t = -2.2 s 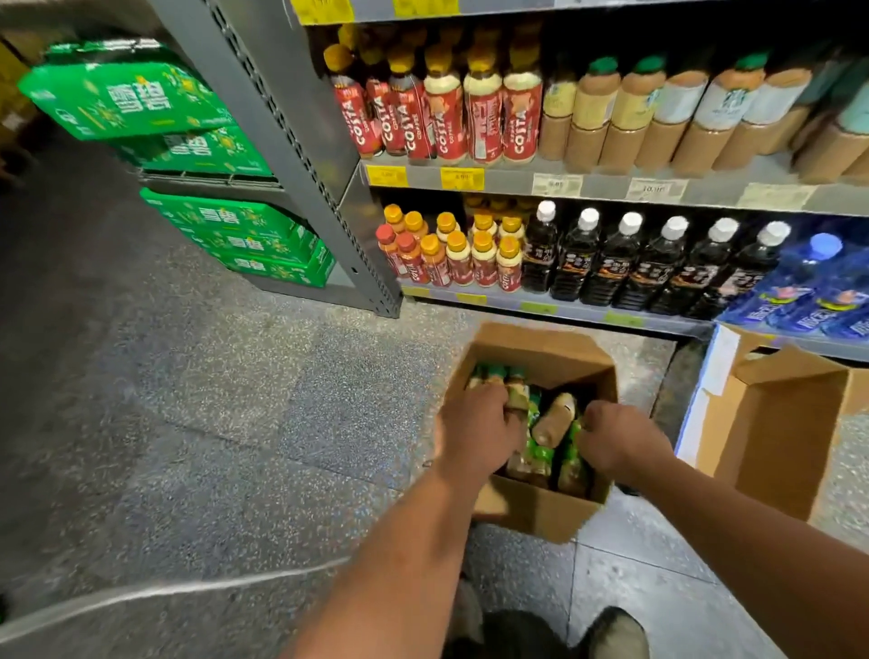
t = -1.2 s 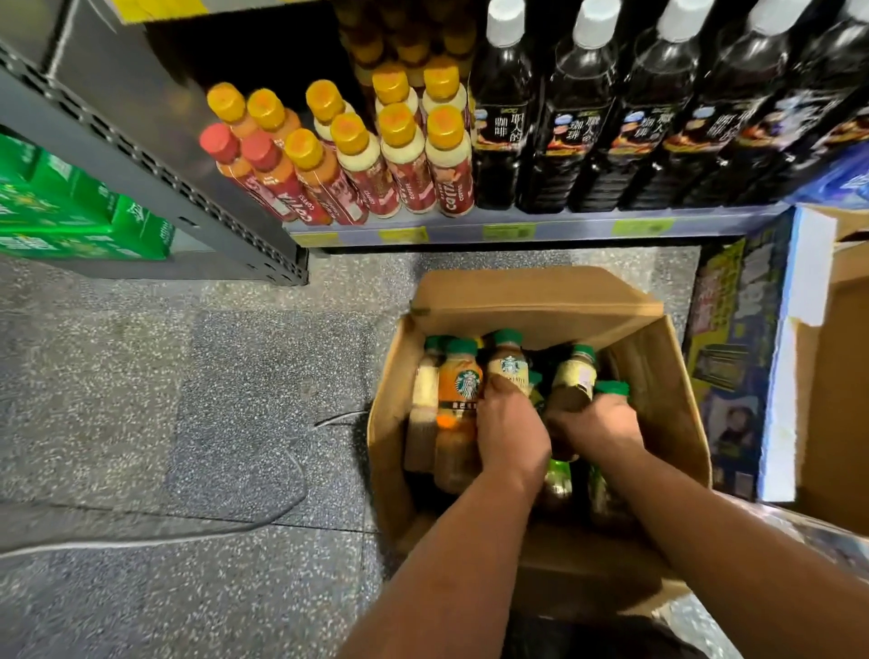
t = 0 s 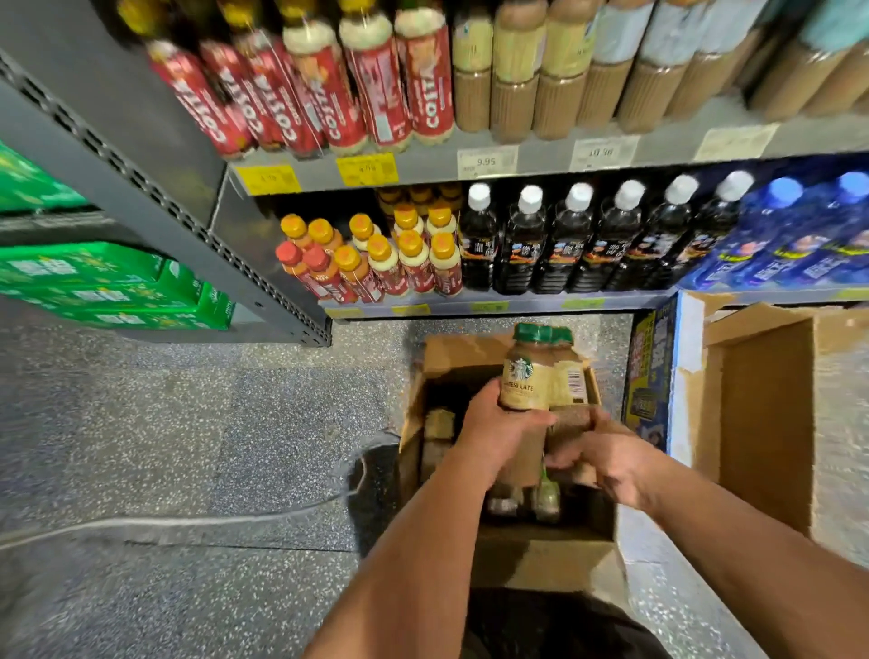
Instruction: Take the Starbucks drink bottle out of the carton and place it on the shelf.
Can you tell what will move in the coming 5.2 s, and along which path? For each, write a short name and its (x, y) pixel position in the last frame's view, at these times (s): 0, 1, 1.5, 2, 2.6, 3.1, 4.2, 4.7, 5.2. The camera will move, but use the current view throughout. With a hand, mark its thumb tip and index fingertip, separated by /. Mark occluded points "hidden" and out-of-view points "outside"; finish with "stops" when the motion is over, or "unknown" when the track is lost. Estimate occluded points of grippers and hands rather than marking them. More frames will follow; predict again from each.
Starbucks latte bottle with cream label: (524, 401) hidden hidden hidden hidden hidden outside outside outside
Starbucks latte bottle with cream label: (568, 401) hidden hidden hidden hidden hidden outside outside outside

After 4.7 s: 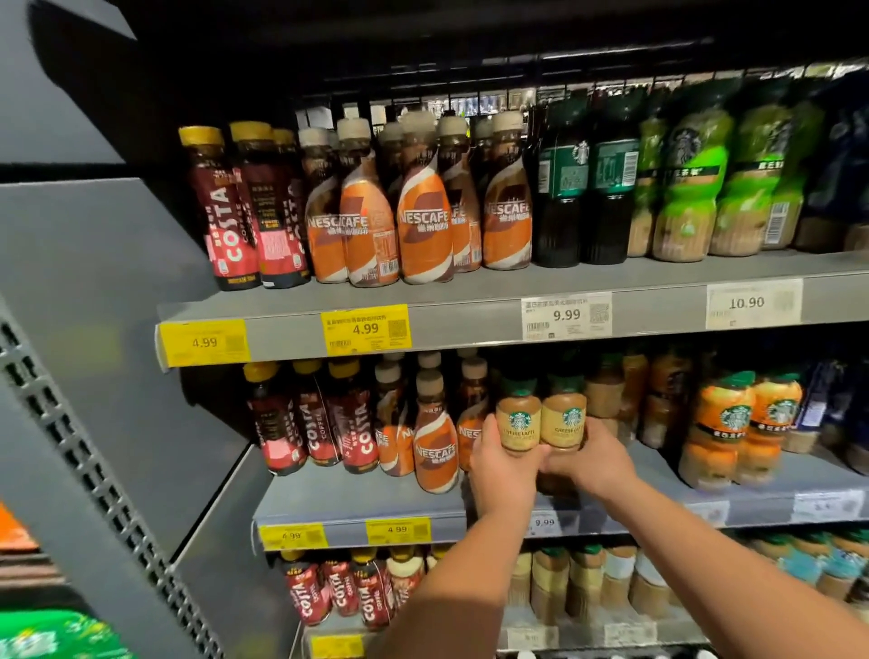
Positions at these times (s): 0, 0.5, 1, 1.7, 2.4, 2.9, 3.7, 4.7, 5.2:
left hand: (549, 448)/(514, 424) (579, 585)/(550, 569) outside outside outside outside outside unknown
right hand: (538, 464)/(558, 437) (667, 564)/(673, 555) outside outside outside outside outside unknown

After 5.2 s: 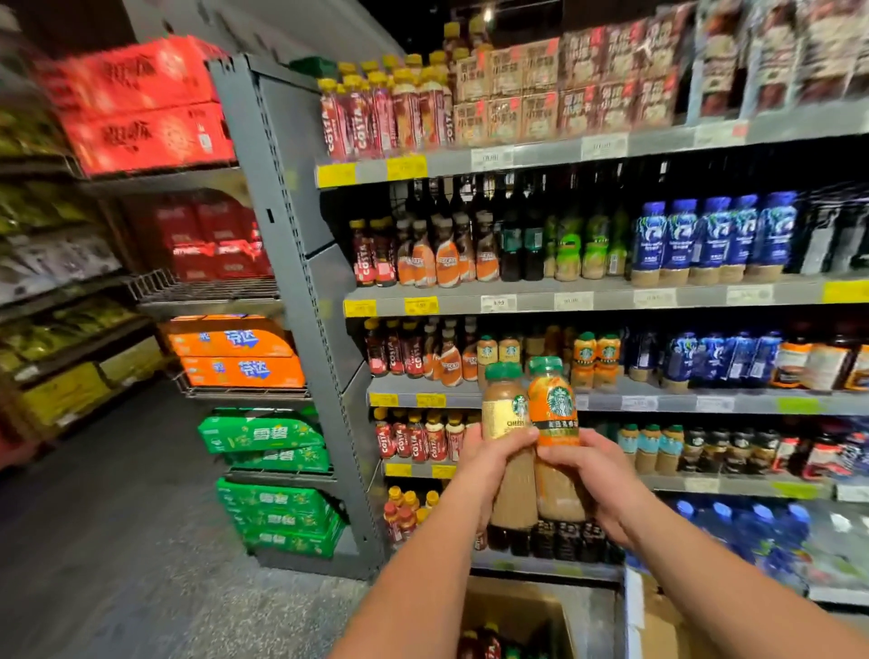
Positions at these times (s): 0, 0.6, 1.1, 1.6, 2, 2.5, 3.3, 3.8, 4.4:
Starbucks latte bottle with cream label: (509, 443) (581, 449) (626, 420) (610, 363) (597, 374) (585, 372) (550, 358) (534, 363) (532, 367)
Starbucks bottle with orange label: (557, 438) (645, 447) (678, 409) (642, 363) (642, 359) (630, 360) stops
left hand: (544, 435)/(518, 424) (594, 441)/(585, 436) (644, 417)/(618, 407) (626, 368)/(612, 359) (612, 373)/(598, 368) (600, 373)/(587, 367) (549, 344)/(547, 349) (523, 353)/(533, 360) (529, 374)/(523, 382)
right hand: (537, 454)/(539, 438) (603, 468)/(607, 446) (641, 434)/(640, 413) (626, 382)/(633, 370) (630, 373)/(639, 360) (619, 375)/(628, 359) (545, 381)/(552, 367) (527, 378)/(535, 366) (561, 382)/(564, 381)

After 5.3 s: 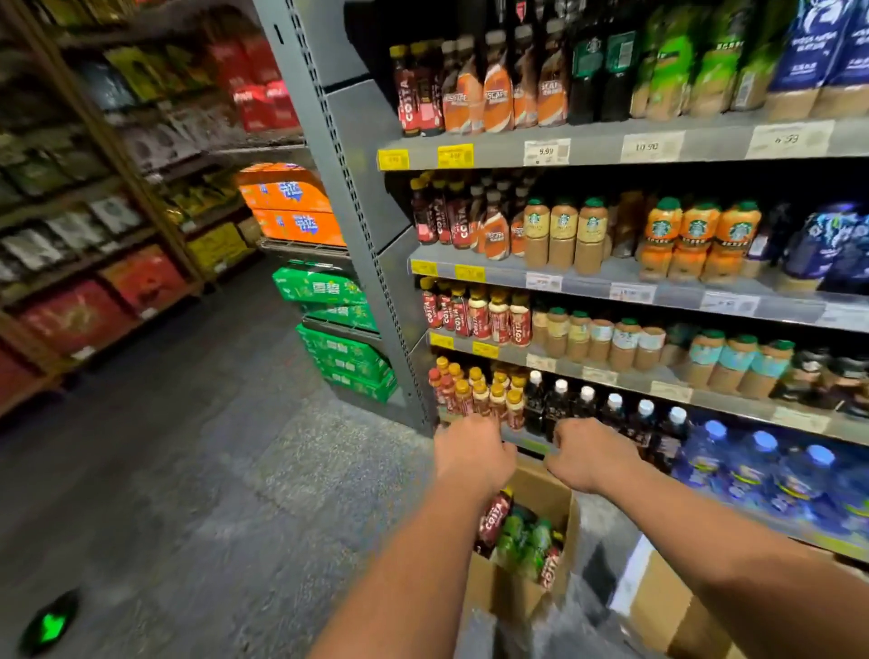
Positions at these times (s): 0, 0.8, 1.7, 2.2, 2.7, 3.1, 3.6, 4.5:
Starbucks bottle with green label: (511, 539) (511, 539) (506, 526) (521, 536) (511, 458) (483, 364) (444, 243) (531, 85)
Starbucks bottle with green label: (535, 548) (535, 548) (533, 549) (542, 559) (540, 466) (518, 378) (500, 263) (607, 107)
left hand: (507, 434)/(494, 435) (477, 488)/(472, 495) (506, 540)/(505, 535) (522, 552)/(516, 538) (519, 481)/(513, 463) (495, 394)/(491, 366) (469, 279)/(451, 243) (575, 125)/(529, 99)
right hand: (552, 450)/(558, 446) (517, 505)/(522, 512) (524, 552)/(540, 559) (521, 565)/(541, 569) (525, 483)/(536, 475) (502, 397)/(516, 386) (477, 298)/(500, 274) (581, 160)/(601, 123)

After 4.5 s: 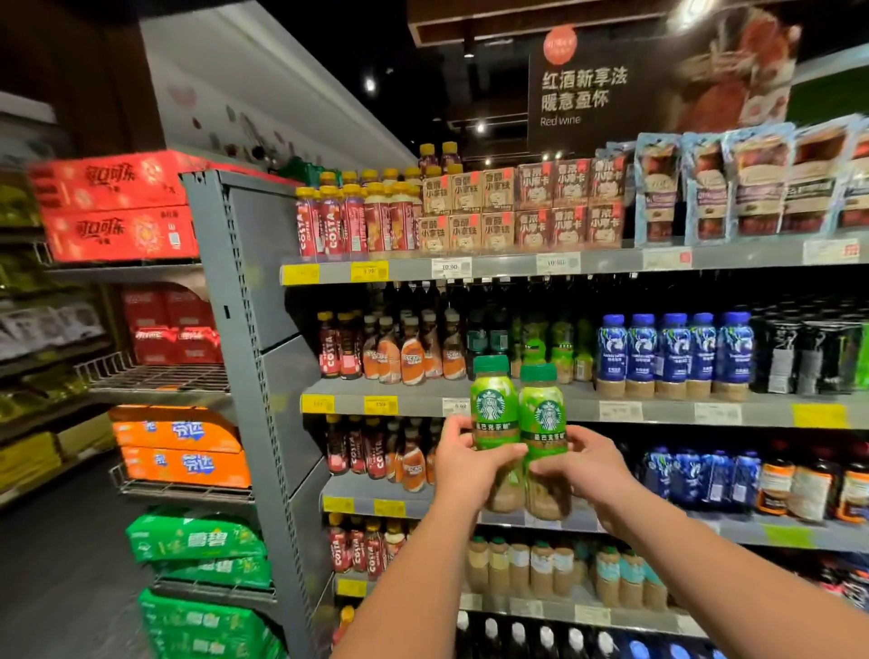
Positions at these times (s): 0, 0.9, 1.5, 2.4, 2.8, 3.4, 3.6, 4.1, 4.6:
Starbucks bottle with green label: (496, 429) (537, 349) (543, 352) (547, 358) stops
Starbucks bottle with green label: (543, 439) (571, 351) (571, 354) (577, 361) stops
left hand: (526, 452)/(487, 427) (557, 362)/(529, 344) (560, 364)/(536, 349) (556, 376)/(539, 367) (557, 375)/(538, 367) (501, 388)/(502, 384) (485, 405)/(482, 403) (430, 494)/(426, 494) outside
right hand: (532, 474)/(537, 442) (555, 368)/(569, 352) (561, 366)/(568, 352) (563, 376)/(582, 367) (566, 380)/(590, 371) (552, 395)/(556, 392) (539, 403)/(542, 402) (485, 492)/(490, 489) outside

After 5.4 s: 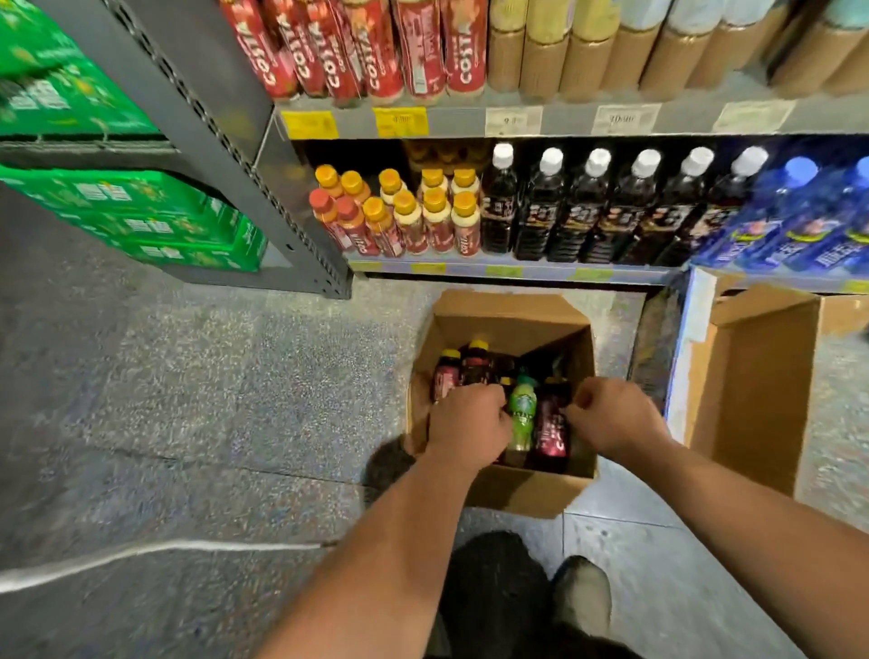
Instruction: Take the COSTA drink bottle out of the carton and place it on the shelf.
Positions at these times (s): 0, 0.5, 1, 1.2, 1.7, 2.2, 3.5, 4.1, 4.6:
dark red COSTA bottle with yellow cap: (475, 370) (475, 370) (483, 384) (501, 382) (507, 366) outside hidden hidden hidden
dark red COSTA bottle with yellow cap: (551, 428) (551, 428) (540, 418) (537, 416) (544, 366) outside hidden hidden hidden
left hand: (503, 406)/(499, 417) (482, 383)/(463, 360) (499, 395)/(470, 379) (507, 398)/(487, 376) (525, 365)/(510, 352) outside unknown
right hand: (572, 401)/(577, 404) (528, 407)/(546, 398) (528, 429)/(536, 424) (521, 428)/(528, 426) (530, 379)/(527, 369) outside unknown

